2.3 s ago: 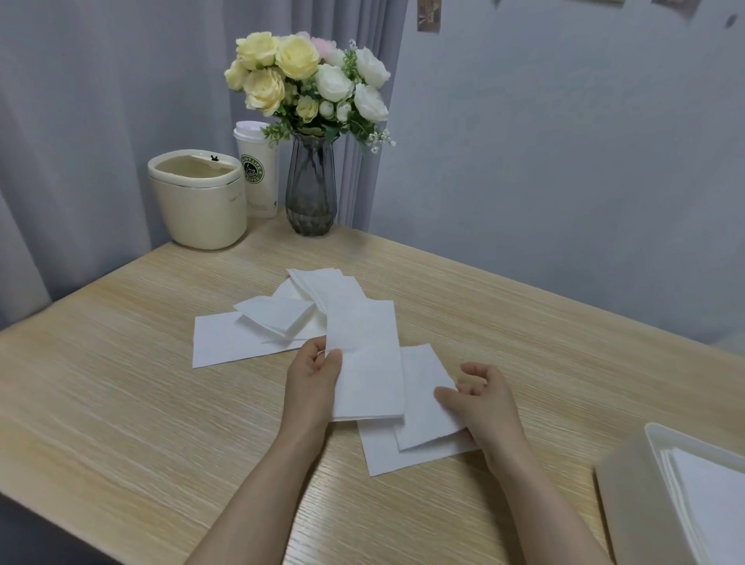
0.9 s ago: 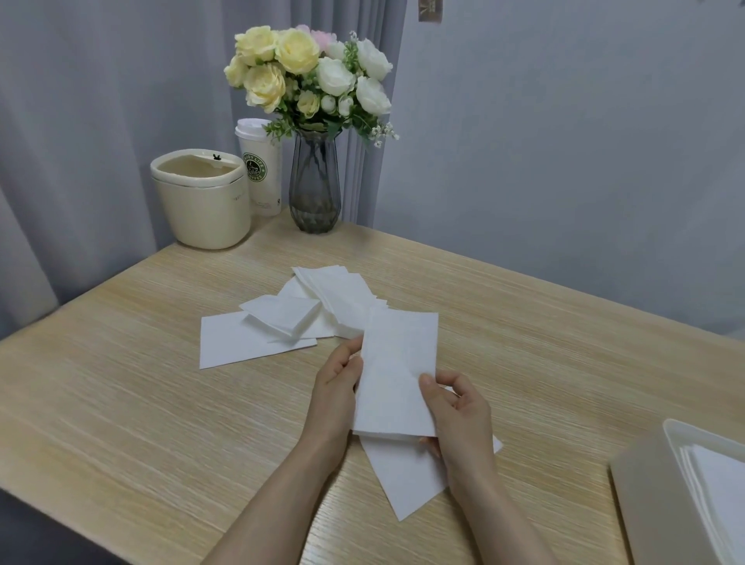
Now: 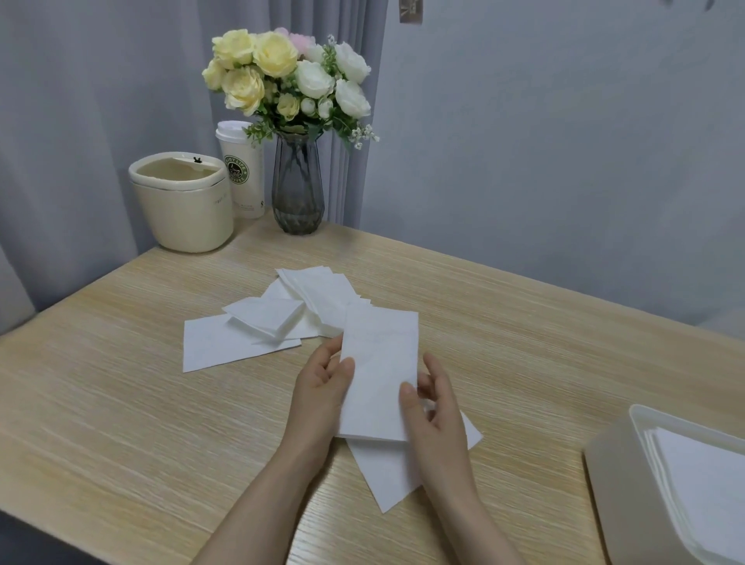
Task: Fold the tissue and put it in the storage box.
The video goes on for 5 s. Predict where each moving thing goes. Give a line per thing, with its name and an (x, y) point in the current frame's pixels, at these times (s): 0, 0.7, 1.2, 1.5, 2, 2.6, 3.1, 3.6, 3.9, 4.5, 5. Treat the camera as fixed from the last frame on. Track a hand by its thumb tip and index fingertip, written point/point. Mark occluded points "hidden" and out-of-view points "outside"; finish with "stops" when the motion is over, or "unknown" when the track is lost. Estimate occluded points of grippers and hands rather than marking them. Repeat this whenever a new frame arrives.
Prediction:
white folded tissue: (380, 373) (375, 368) (426, 387) (486, 391) (715, 466) (731, 499) (731, 500) (713, 503) (716, 500) (725, 492) (725, 492)
left hand: (357, 361)/(358, 339) (373, 373)/(346, 336) (393, 374)/(383, 332) (451, 388)/(455, 357) (691, 475)/(707, 444) (724, 512)/(725, 501) (739, 525)/(730, 519) (741, 518)/(696, 531) (729, 512)/(696, 509) (457, 417)/(467, 397) (380, 398)/(383, 383)
right hand: (399, 382)/(418, 350) (411, 426)/(434, 380) (488, 420)/(480, 392) (552, 425)/(555, 398) outside outside outside outside outside (574, 509)/(551, 475) (427, 412)/(409, 395)

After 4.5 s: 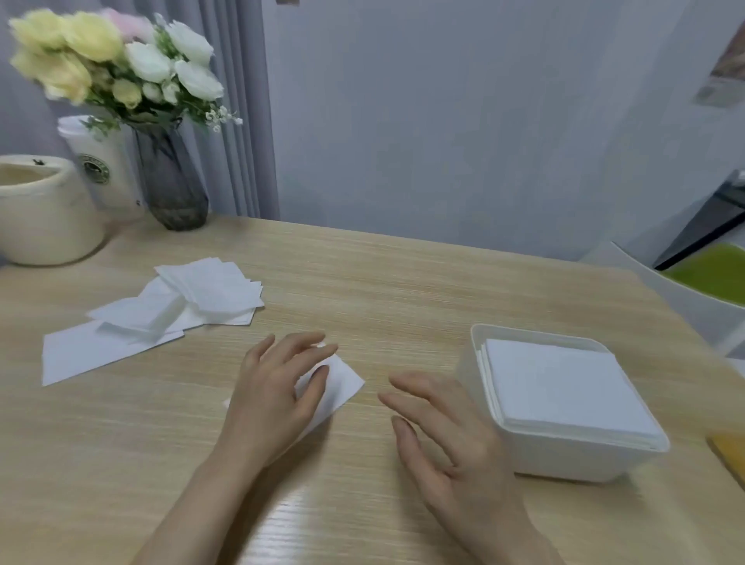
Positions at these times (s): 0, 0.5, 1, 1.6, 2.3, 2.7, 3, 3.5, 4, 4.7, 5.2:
white folded tissue: (312, 398) (285, 409) (289, 398) (293, 347) (223, 329) (164, 328) (149, 329) (135, 329) (180, 340) (270, 372) (273, 372)
white folded tissue: (214, 287) (214, 287) (214, 287) (214, 287) (214, 287) (214, 287) (214, 287) (208, 285) (245, 302) (330, 344) (321, 350)
white flat tissue: (99, 348) (99, 348) (99, 348) (99, 348) (99, 348) (99, 348) (99, 348) (99, 348) (126, 345) (205, 361) (181, 375)
left hand: (321, 366)/(335, 348) (254, 367)/(265, 355) (251, 366)/(263, 358) (241, 349)/(229, 320) (199, 326)/(209, 313) (138, 326)/(147, 307) (119, 333)/(130, 313) (92, 335)/(105, 320) (140, 345)/(159, 336) (237, 368)/(252, 376) (249, 365)/(267, 366)
right hand: (399, 413)/(384, 391) (308, 371)/(290, 360) (295, 379)/(297, 364) (318, 362)/(309, 358) (249, 338)/(245, 337) (216, 324)/(221, 303) (202, 321)/(221, 276) (185, 318)/(195, 295) (220, 336)/(233, 324) (308, 382)/(328, 388) (313, 365)/(311, 370)

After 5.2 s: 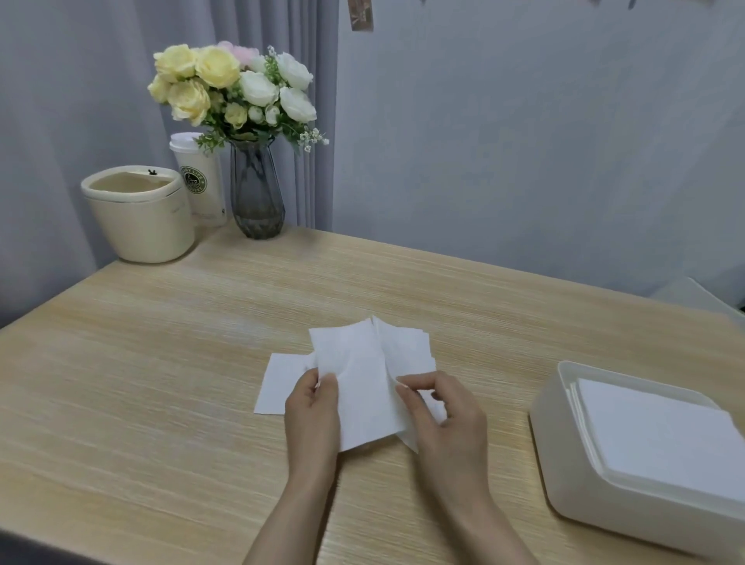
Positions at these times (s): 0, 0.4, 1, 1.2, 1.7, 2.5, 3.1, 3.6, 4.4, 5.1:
white folded tissue: (353, 387) (337, 381) (327, 362) (326, 355) (354, 400) hidden hidden hidden hidden hidden
white folded tissue: (404, 370) (382, 375) (375, 392) (379, 390) (415, 377) (368, 405) (354, 409) (352, 406) (353, 403) (365, 406)
white folded tissue: hidden hidden hidden hidden hidden (409, 361) (409, 361) (404, 369) (426, 376) (435, 391)
left hand: (330, 377)/(348, 380) (337, 377)/(356, 376) (358, 385)/(358, 370) (361, 384)/(361, 369) (336, 374)/(357, 365) (329, 365)/(362, 369) (332, 381)/(342, 362) (329, 388)/(329, 369) (322, 378)/(330, 369) (324, 381)/(344, 366)
right hand: (401, 386)/(399, 390) (359, 420)/(351, 426) (408, 395)/(426, 377) (411, 395)/(405, 397) (442, 389)/(433, 394) (396, 402)/(391, 407) (420, 387)/(418, 378) (410, 384)/(428, 367) (458, 385)/(457, 389) (461, 403)/(454, 399)

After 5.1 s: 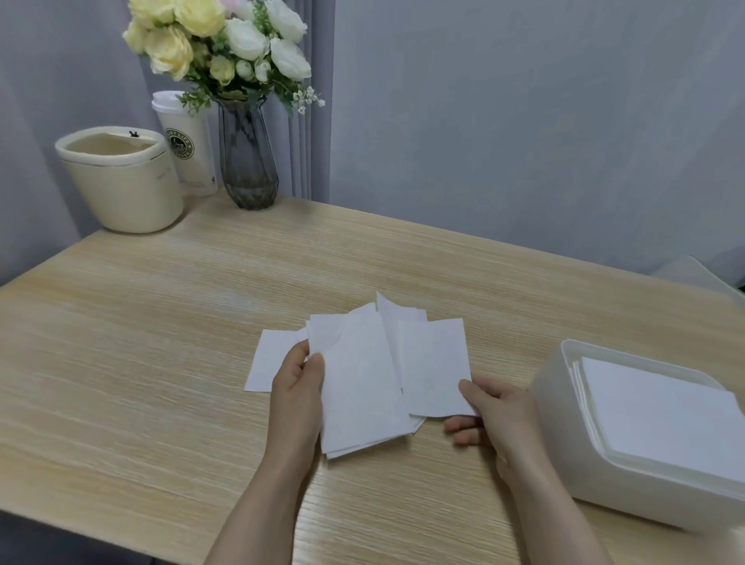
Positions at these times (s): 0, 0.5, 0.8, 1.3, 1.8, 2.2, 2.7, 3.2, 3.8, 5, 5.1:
white folded tissue: (361, 384) (331, 393) hidden hidden hidden hidden hidden hidden hidden hidden hidden
white folded tissue: (434, 368) (380, 371) (364, 385) (363, 391) (376, 397) (370, 363) (409, 381) (503, 350) (697, 405) (667, 424) (665, 424)
left hand: (318, 357)/(340, 342) (324, 353)/(345, 345) (326, 351)/(345, 344) (332, 354)/(344, 337) (358, 352)/(358, 329) (345, 343)/(298, 306) (344, 339)/(350, 318) (421, 338)/(424, 301) (623, 389)/(627, 350) (628, 432)/(633, 436) (627, 430)/(630, 436)
right hand: (459, 380)/(452, 376) (412, 391)/(405, 398) (397, 398)/(392, 409) (395, 406)/(398, 389) (393, 396)/(426, 341) (392, 423)/(421, 365) (432, 408)/(463, 355) (547, 388)/(544, 369) outside (731, 458)/(688, 454) (728, 456)/(688, 458)

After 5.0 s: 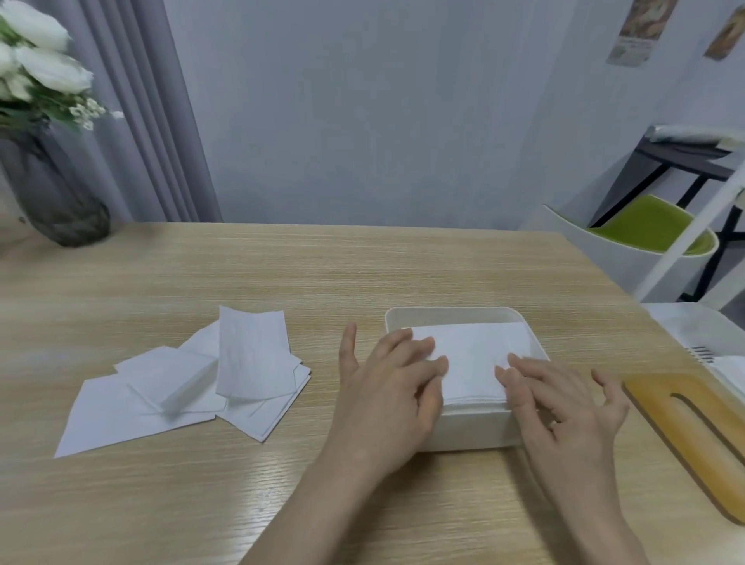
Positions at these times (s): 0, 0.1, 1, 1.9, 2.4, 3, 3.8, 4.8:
white folded tissue: (471, 362) (471, 363) (482, 352) stops
white folded tissue: (254, 354) (254, 354) (254, 354) (217, 359) (190, 379) (154, 384) (153, 381) (194, 380)
white folded tissue: (166, 376) (166, 376) (166, 376) (166, 376) (166, 376) (210, 379) (267, 383) (294, 347)
left hand: (436, 380)/(449, 382) (436, 379)/(448, 382) (199, 378)/(214, 348) (173, 368)/(202, 366) (175, 384)/(179, 408) (119, 393)/(134, 384) (116, 390)/(131, 377) (149, 378)/(175, 369)
right hand: (509, 378)/(491, 384) (507, 377)/(492, 387) (268, 396)/(260, 370) (227, 391)/(225, 391) (194, 427)/(189, 424) (194, 394)/(192, 341) (287, 363)/(294, 388) (303, 351)/(295, 363)

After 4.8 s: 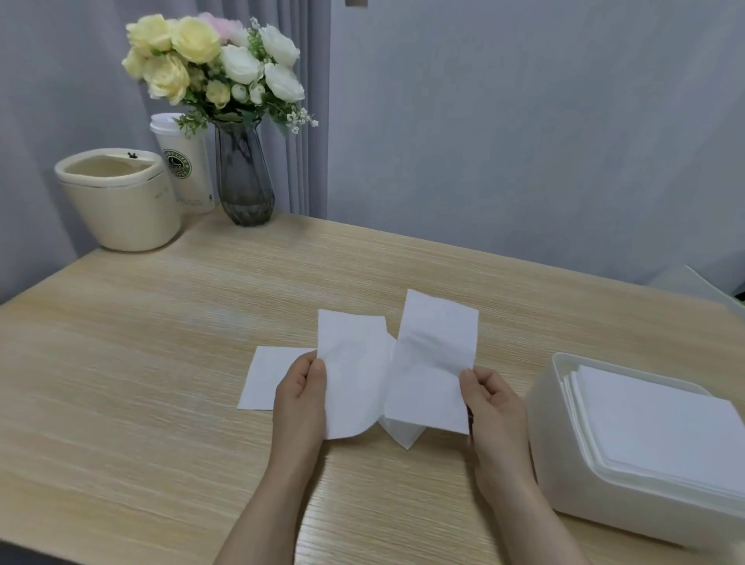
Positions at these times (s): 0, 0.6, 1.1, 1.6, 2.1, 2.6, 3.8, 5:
white folded tissue: (433, 363) (370, 381) (373, 379) (359, 377) (334, 369) (340, 367) (344, 378) hidden
white folded tissue: (402, 431) (402, 431) (402, 431) (402, 431) (390, 364) (405, 353) (398, 379) (369, 381)
left hand: (320, 361)/(341, 359) (346, 361)/(360, 363) (339, 362)/(355, 360) (332, 365)/(340, 351) (304, 363)/(311, 351) (305, 361)/(317, 351) (324, 365)/(344, 354) (335, 369)/(348, 357)
right hand: (459, 372)/(451, 382) (396, 380)/(397, 389) (402, 380)/(402, 389) (413, 377)/(412, 380) (401, 375)/(420, 360) (447, 372)/(443, 379) (425, 399)/(417, 405) (393, 402)/(400, 413)

